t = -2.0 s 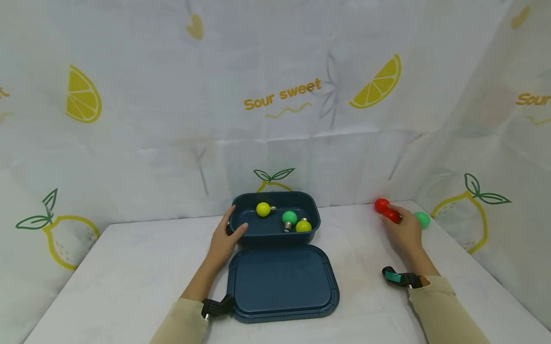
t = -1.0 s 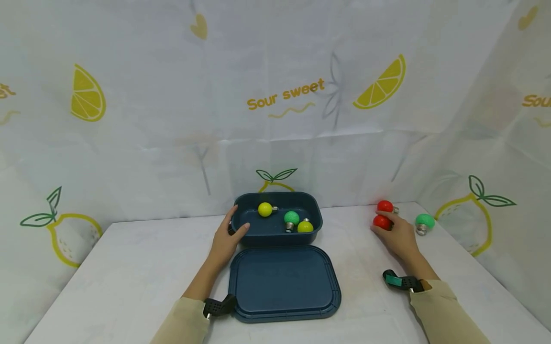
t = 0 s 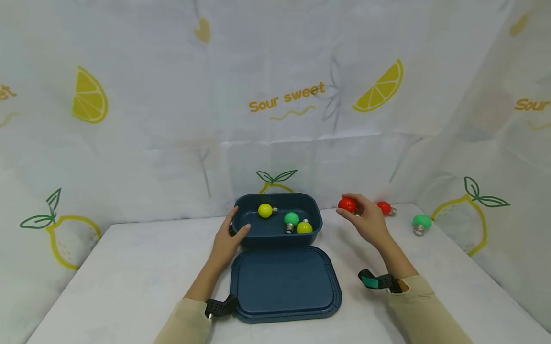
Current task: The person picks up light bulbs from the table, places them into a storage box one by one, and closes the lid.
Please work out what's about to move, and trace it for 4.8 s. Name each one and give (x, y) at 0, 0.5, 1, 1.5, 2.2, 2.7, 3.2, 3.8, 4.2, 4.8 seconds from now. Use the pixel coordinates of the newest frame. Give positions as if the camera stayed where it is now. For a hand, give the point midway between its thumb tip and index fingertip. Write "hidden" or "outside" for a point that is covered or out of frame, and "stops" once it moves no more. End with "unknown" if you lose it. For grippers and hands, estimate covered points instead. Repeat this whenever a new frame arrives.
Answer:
red light bulb: (348, 205) (329, 181) (313, 188) (313, 197) (307, 208) (306, 209) (306, 209) (294, 220) stops
right hand: (347, 204) (329, 178) (315, 184) (315, 194) (310, 207) (310, 208) (310, 208) (329, 187) (368, 189) (415, 195)

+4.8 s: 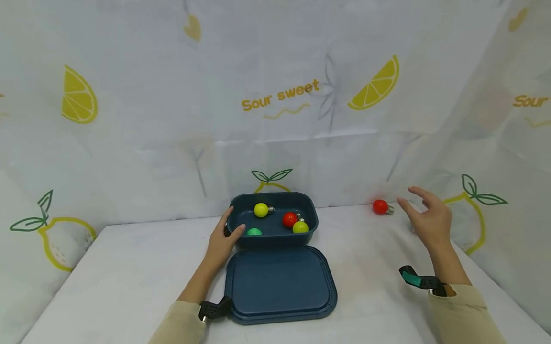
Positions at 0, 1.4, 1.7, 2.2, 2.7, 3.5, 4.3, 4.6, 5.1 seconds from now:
green light bulb: hidden (412, 223) (411, 223) (410, 218) (396, 206) (374, 207) (345, 205) (333, 196) (313, 186)
right hand: (412, 194) (418, 221) (415, 221) (414, 216) (400, 205) (378, 205) (348, 203) (337, 193) (316, 182)

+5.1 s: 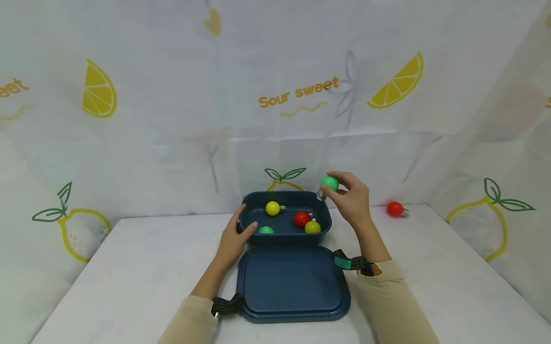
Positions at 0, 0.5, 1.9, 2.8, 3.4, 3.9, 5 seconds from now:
green light bulb: (329, 185) (319, 197) (313, 212) stops
red light bulb: (395, 209) (395, 209) (395, 209) (395, 209) (395, 209) (392, 208) (376, 215)
right hand: (332, 181) (322, 194) (314, 214) (342, 191) (388, 202) (394, 208) (379, 212)

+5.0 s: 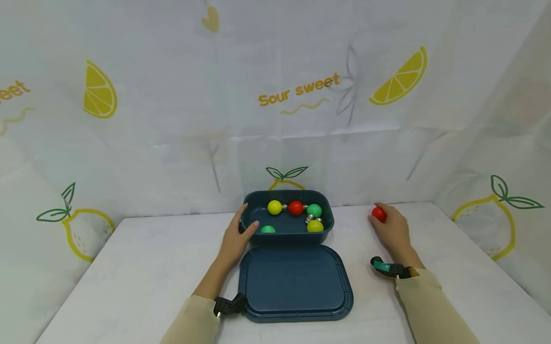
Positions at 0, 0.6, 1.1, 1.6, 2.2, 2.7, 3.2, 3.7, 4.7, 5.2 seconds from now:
red light bulb: (379, 214) (367, 213) (356, 210) (346, 201) (331, 200) (324, 200) (315, 204) (308, 212) (306, 215) (304, 216)
right hand: (382, 211) (369, 211) (357, 207) (347, 198) (330, 200) (323, 199) (317, 203) (311, 212) (308, 216) (307, 216)

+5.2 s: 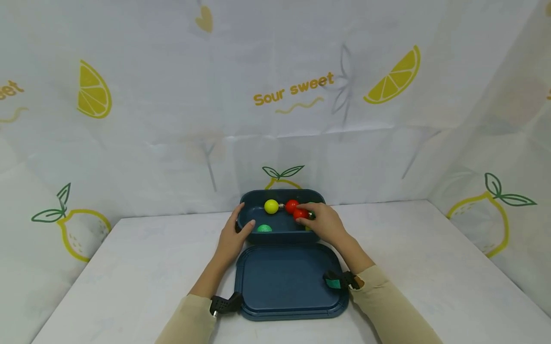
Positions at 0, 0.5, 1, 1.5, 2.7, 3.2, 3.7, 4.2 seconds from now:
red light bulb: (300, 215) (297, 227) (297, 227) (297, 227) (297, 227) (297, 227) (297, 227) hidden
dark blue box lid: (291, 281) (291, 281) (291, 281) (291, 281) (291, 280) (285, 268) (288, 268) (293, 245)
left hand: (255, 211) (253, 211) (235, 205) (238, 232) (255, 282) (238, 259) (233, 256) (233, 236)
right hand: (303, 215) (306, 209) (334, 195) (344, 224) (338, 280) (335, 263) (351, 258) (367, 228)

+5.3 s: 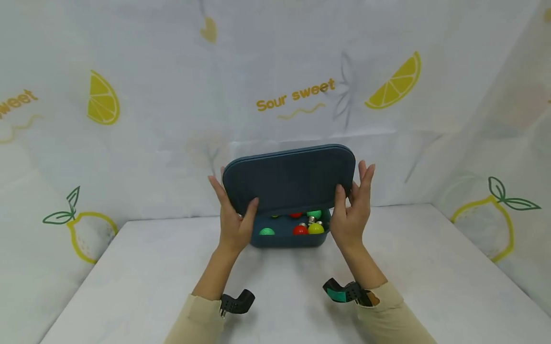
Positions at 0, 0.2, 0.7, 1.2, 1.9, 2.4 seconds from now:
dark blue box lid: (288, 180) (288, 179) (286, 195) (286, 212) stops
left hand: (240, 189) (248, 186) (259, 194) (264, 208) (261, 209) (252, 210)
right hand: (363, 177) (354, 177) (329, 187) (324, 205) (323, 208) (330, 208)

